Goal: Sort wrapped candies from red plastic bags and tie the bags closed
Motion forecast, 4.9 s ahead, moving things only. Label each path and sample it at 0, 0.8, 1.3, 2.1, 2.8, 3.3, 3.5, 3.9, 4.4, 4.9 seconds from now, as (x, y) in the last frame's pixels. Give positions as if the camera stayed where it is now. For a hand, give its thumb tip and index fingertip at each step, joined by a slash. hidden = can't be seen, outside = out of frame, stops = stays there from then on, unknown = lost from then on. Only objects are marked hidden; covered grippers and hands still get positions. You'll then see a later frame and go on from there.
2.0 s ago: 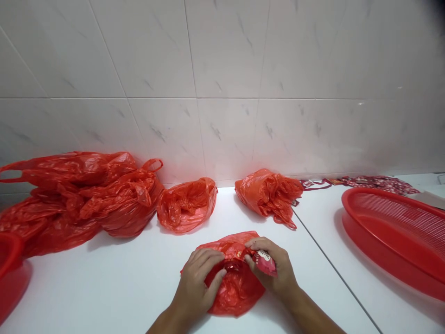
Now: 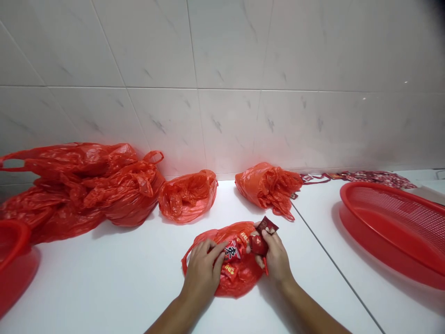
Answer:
red plastic bag with candies: (231, 262) (229, 262) (229, 260) (231, 262) (232, 259) (232, 260) (232, 260) (230, 258) (228, 257) (228, 248)
dark red candy packet: hidden (264, 226) (265, 229) (244, 239) (239, 250) stops
red candy packet with black and white label: (232, 250) (224, 255) (224, 251) (228, 250) (222, 249) (223, 249) (223, 249) (223, 249) (223, 249) hidden
left hand: (221, 252)/(229, 243) (204, 256)/(209, 256) (201, 249)/(208, 248) (218, 244)/(218, 256) (216, 242)/(214, 254) (216, 243)/(213, 257) (217, 245)/(213, 259) (216, 246)/(215, 254) (205, 240)/(196, 238) (184, 230)/(188, 226)

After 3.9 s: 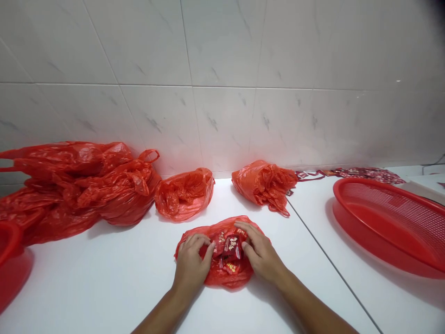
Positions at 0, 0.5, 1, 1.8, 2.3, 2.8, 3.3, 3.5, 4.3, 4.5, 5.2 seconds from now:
red plastic bag with candies: (226, 254) (225, 253) (224, 245) (222, 248) (223, 266) (227, 278) (231, 293) (231, 299) (228, 299) stops
left hand: (213, 243)/(212, 250) (202, 237)/(193, 235) (180, 228)/(185, 224) (165, 235)/(166, 208) (201, 246)/(198, 219) (233, 274)/(233, 247) (229, 268)/(232, 272) (236, 284)/(240, 288) (227, 265)/(225, 271) (214, 258)/(222, 258) (232, 277)/(224, 265)
right hand: (245, 243)/(234, 226) (252, 234)/(257, 226) unknown

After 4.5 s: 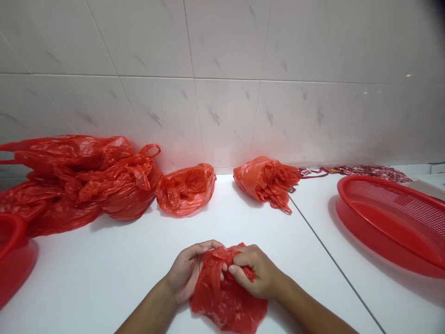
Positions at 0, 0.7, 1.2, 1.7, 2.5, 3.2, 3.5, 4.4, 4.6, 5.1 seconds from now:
red plastic bag with candies: (227, 292) (227, 293) (228, 276) (222, 237) (230, 249) (231, 251) (231, 251) (222, 264) stops
left hand: (215, 253)/(222, 254) (232, 272)/(224, 260) (212, 236)/(208, 239) (184, 220)/(179, 222) (194, 222)/(191, 225) (208, 239)/(214, 244) (210, 252)/(210, 224) (199, 228)/(195, 241) (199, 232)/(204, 230) (196, 243)/(205, 234)
right hand: (229, 271)/(244, 285) (228, 269)/(231, 270) (260, 244)/(236, 242) (268, 221)/(261, 243) (264, 209)/(265, 229) (257, 224)/(259, 219) (247, 223)/(244, 218) (243, 231)/(242, 244) (248, 229)/(241, 232) (235, 257)/(229, 231)

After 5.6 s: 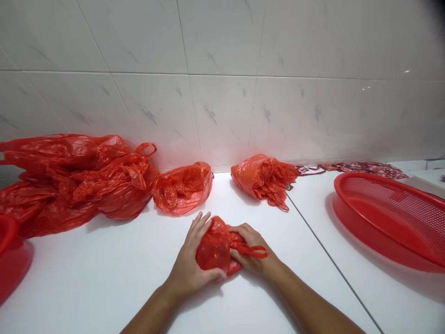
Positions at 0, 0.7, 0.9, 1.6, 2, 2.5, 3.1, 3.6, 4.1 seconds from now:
red plastic bag with candies: (218, 249) (221, 257) (223, 257) (217, 257) (223, 256) (223, 259) (223, 262) (219, 253) (207, 248)
left hand: (226, 271)/(213, 219) (224, 262)/(229, 241) (219, 254)/(225, 252) (213, 259)/(213, 227) (227, 261)/(227, 232) (221, 252)/(227, 245) (221, 253)/(222, 255) (210, 241)/(214, 247) (209, 245)/(208, 236)
right hand: (232, 251)/(226, 233) (230, 239)/(230, 245) (226, 260)/(223, 236) (228, 257)/(221, 251) (223, 257)/(221, 244) (224, 258)/(230, 252) (224, 260)/(227, 256) (227, 258)/(224, 226) (235, 234)/(233, 223)

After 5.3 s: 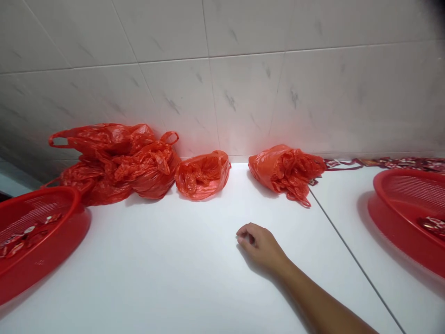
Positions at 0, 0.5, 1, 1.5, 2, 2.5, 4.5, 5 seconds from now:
empty red plastic bag: (202, 175) (202, 175) (202, 175) (202, 175) (199, 176) (198, 177) (246, 211) (249, 215)

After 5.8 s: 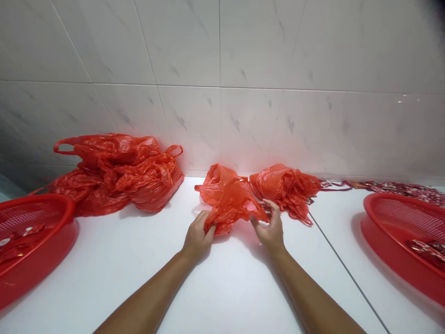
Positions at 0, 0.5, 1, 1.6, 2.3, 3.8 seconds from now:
empty red plastic bag: (233, 206) (230, 229) (223, 222) (224, 227) (228, 223) (229, 236)
left hand: (212, 223)/(218, 221) (223, 241)/(222, 224) (227, 245)/(223, 223) (230, 248)/(221, 221) (221, 231)/(213, 228) (225, 242)/(215, 222)
right hand: (258, 215)/(262, 201) (260, 228)/(254, 229) (255, 232)/(249, 234) (236, 241)/(228, 227) (248, 221)/(252, 231) (234, 239)/(230, 240)

